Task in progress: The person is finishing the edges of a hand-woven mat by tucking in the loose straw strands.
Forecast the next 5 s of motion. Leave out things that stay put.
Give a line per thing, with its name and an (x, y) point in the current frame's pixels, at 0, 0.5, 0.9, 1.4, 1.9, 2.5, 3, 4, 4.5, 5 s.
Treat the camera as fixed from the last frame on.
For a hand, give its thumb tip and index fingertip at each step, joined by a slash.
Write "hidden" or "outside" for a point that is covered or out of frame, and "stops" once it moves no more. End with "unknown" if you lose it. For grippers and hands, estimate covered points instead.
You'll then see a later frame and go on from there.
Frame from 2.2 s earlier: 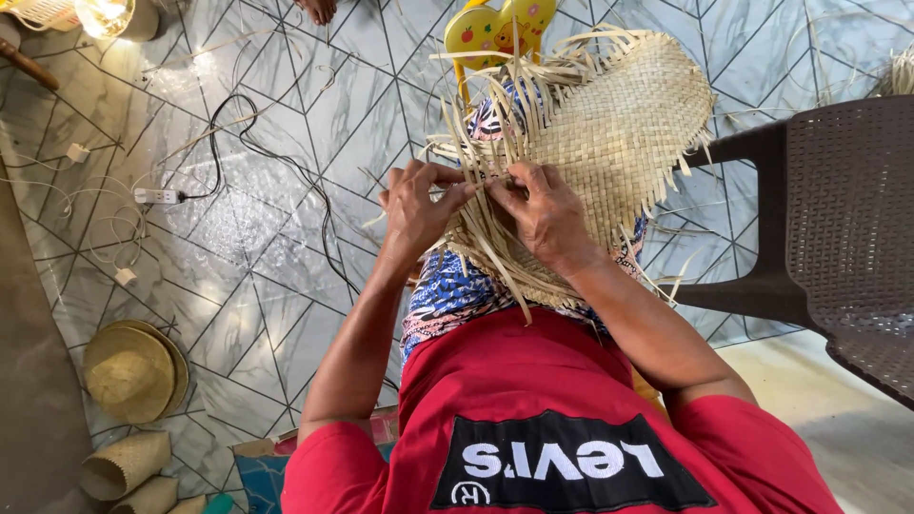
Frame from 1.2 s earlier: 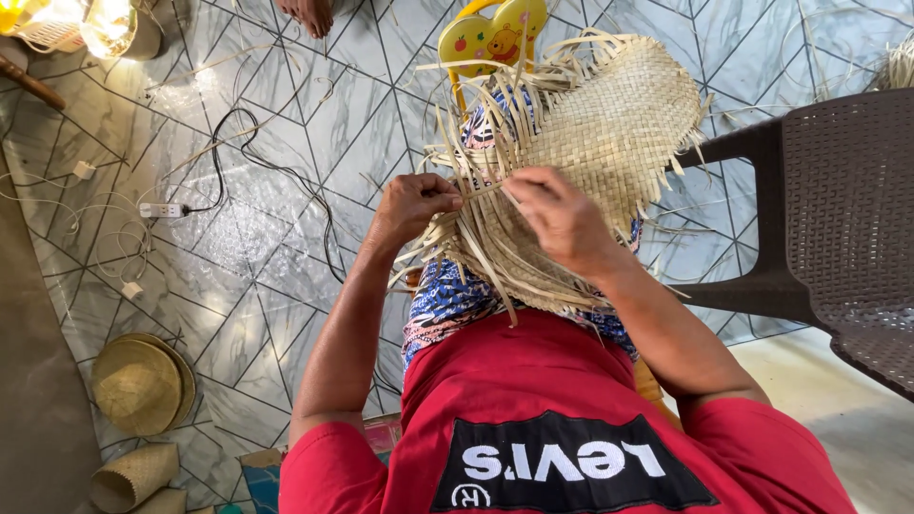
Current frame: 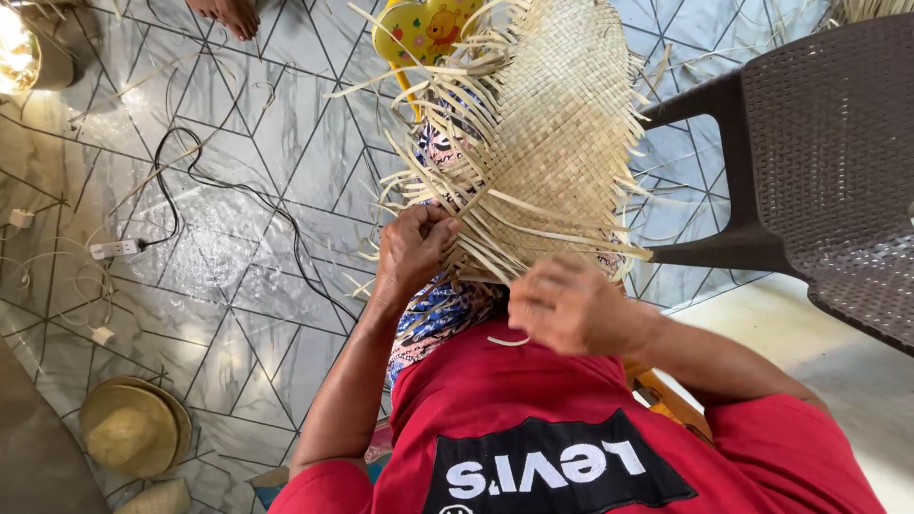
left hand: (459, 224)/(453, 225) (451, 217)/(445, 217) (451, 217)/(447, 214) (446, 218)/(445, 219) (446, 209)/(444, 209) (454, 213)/(452, 217) (445, 213)/(434, 223) (451, 197)/(440, 204) (459, 205)/(444, 211) (450, 206)/(438, 212)
right hand: (515, 314)/(509, 306) (527, 256)/(515, 251) (454, 204)/(459, 202) (423, 200)/(436, 195) (455, 241)/(470, 244) (474, 231)/(498, 240) (436, 203)/(442, 222) (469, 221)/(474, 230) (467, 208)/(478, 224) (447, 179)/(452, 186)

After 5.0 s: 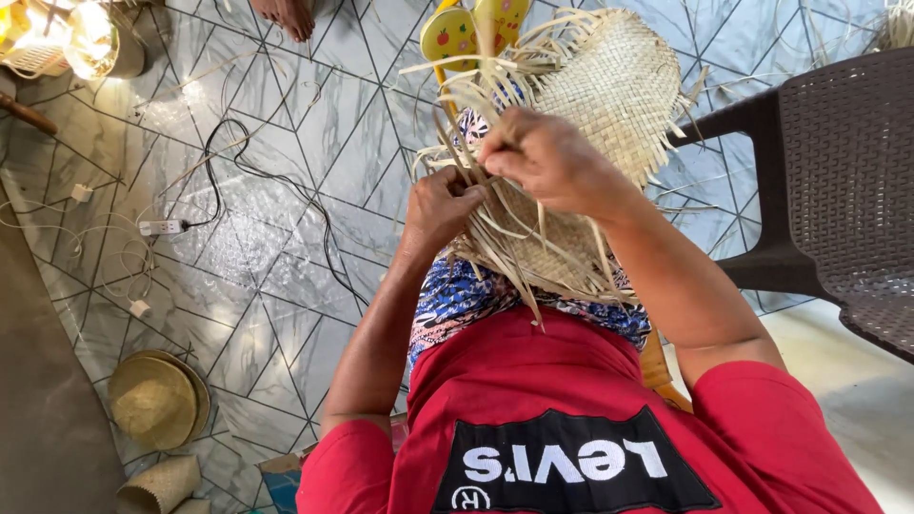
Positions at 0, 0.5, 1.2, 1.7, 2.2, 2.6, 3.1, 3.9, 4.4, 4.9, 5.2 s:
woven straw mat with loose strands: (593, 136) (583, 148) (580, 148) (580, 147) (579, 150) (585, 143) (583, 149) (574, 147) (585, 158) (588, 156) (586, 148)
left hand: (482, 194)/(470, 199) (485, 187)/(473, 197) (493, 187)/(478, 200) (493, 190)/(472, 198) (492, 190)/(482, 193) (497, 186)/(478, 190) (493, 185)/(483, 190) (505, 176)/(491, 187) (497, 184)/(492, 187) (500, 183)/(492, 174) (496, 182)/(486, 176)
right hand: (484, 160)/(488, 167) (478, 175)/(492, 171) (522, 210)/(537, 215) (491, 161)/(502, 176) (504, 159)/(524, 174) (498, 177)/(499, 184) (483, 155)/(495, 150) (521, 186)/(544, 197) (509, 145)/(506, 154) (523, 143)/(517, 147) (511, 187)/(521, 184)

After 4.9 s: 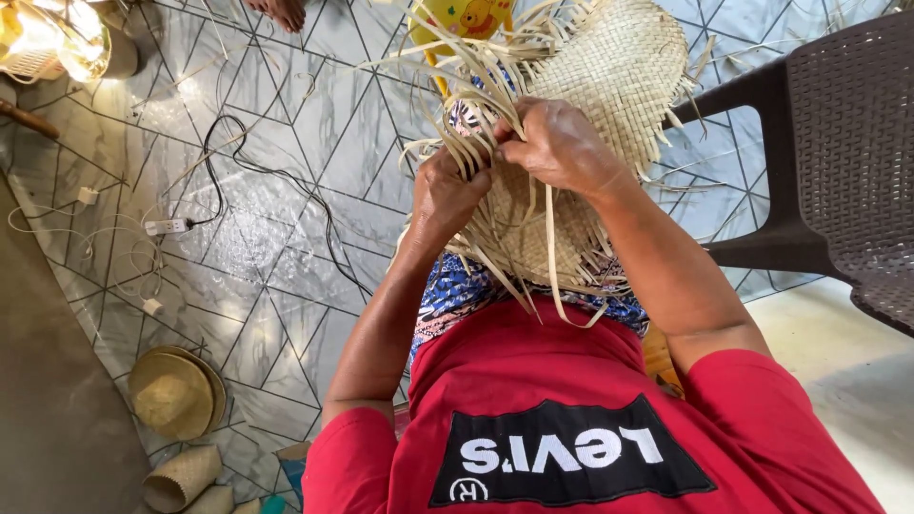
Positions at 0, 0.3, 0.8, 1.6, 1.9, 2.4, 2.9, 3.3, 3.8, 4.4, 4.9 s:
woven straw mat with loose strands: (586, 140) (583, 132) (568, 141) (566, 141) (575, 143) (573, 145) (573, 140) (576, 142) (579, 145) (573, 142) (578, 135)
left hand: (494, 171)/(486, 162) (490, 170)/(481, 164) (504, 163)/(475, 155) (467, 52)/(470, 61) unknown
right hand: (518, 129)/(511, 132) (506, 175)/(517, 172) (566, 168)/(606, 118) (481, 241)/(507, 182) (497, 257)/(517, 209) (545, 212)/(533, 204) (461, 184)/(451, 182) (464, 178)/(450, 173) (470, 214)/(504, 222) (466, 231)/(487, 235) (515, 159)/(513, 156)

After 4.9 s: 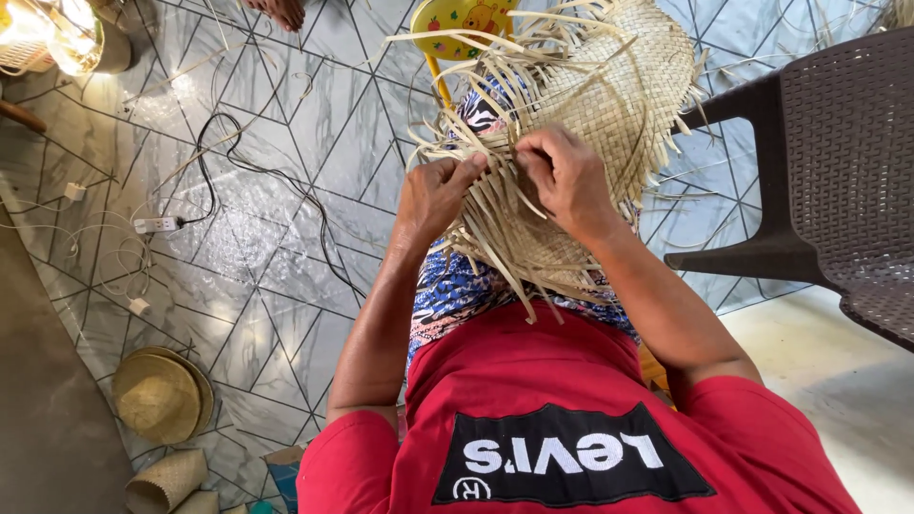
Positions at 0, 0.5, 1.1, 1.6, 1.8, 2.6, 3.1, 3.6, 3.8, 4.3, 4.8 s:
left hand: (479, 160)/(468, 190) (434, 146)/(426, 138) (457, 160)/(365, 125) (425, 179)/(369, 161) (480, 178)/(455, 187) (545, 162)/(498, 187) (520, 163)/(514, 161) (515, 169)/(500, 174) (511, 185)/(448, 150) (328, 209)/(374, 238) (436, 204)/(455, 177)
right hand: (520, 160)/(518, 157) (505, 157)/(509, 152) (513, 161)/(512, 156) (512, 165)/(517, 160) (511, 164)/(516, 161) (523, 159)/(530, 158) (522, 157)/(533, 160) (440, 449)/(417, 455) (511, 225)/(490, 223) (515, 169)/(497, 161) (508, 173)/(487, 166)

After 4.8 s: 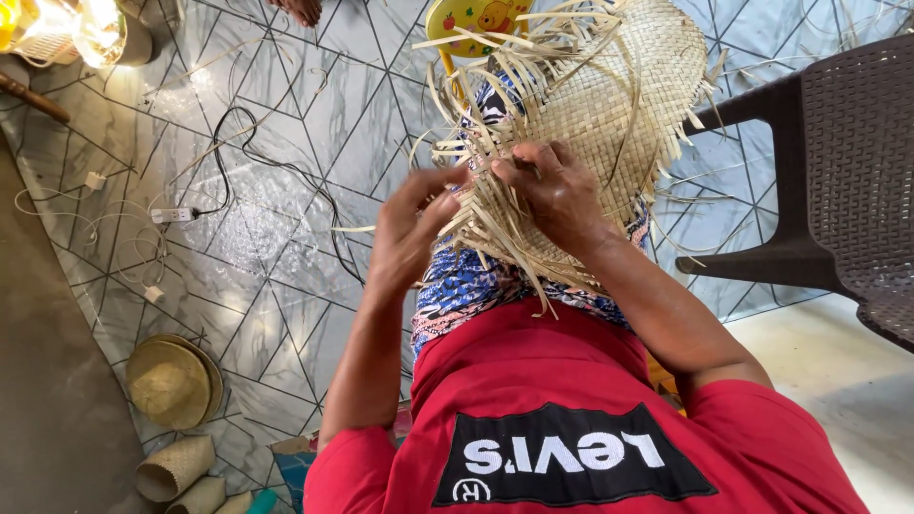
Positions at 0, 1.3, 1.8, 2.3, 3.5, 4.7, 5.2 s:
woven straw mat with loose strands: (588, 140) (595, 137) (594, 136) (596, 136) (592, 135) (607, 130) (597, 136)
left hand: (444, 200)/(464, 174) (481, 181)/(478, 174) (477, 182)/(475, 177) (475, 166)/(478, 167) (486, 175)/(488, 175) (480, 169)/(470, 173) (490, 173)/(487, 172)
right hand: (518, 171)/(496, 164) (485, 160)/(488, 160) (468, 160)/(479, 162) (479, 193)/(486, 196) (503, 186)/(523, 198) (475, 116)/(472, 131) (481, 154)/(502, 149)

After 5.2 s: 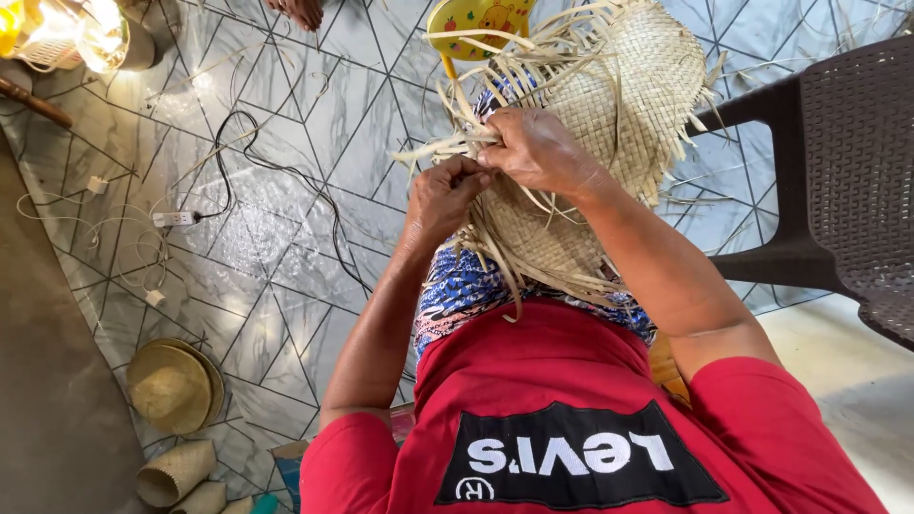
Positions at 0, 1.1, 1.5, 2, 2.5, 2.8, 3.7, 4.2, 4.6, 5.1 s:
left hand: (490, 177)/(488, 176) (492, 171)/(490, 177) (493, 170)/(492, 178) (489, 168)/(484, 174) (491, 183)/(481, 186) (494, 168)/(478, 178) (499, 166)/(490, 171) (500, 164)/(488, 182) (513, 172)/(503, 180) (503, 170)/(492, 184)
right hand: (482, 158)/(502, 154) (509, 187)/(533, 194) (509, 201)/(528, 208) (501, 177)/(504, 187) (509, 107)/(511, 125) (533, 132)/(537, 124) (503, 156)/(502, 154) (502, 195)/(515, 191) (530, 216)/(530, 213) (517, 190)/(539, 208)

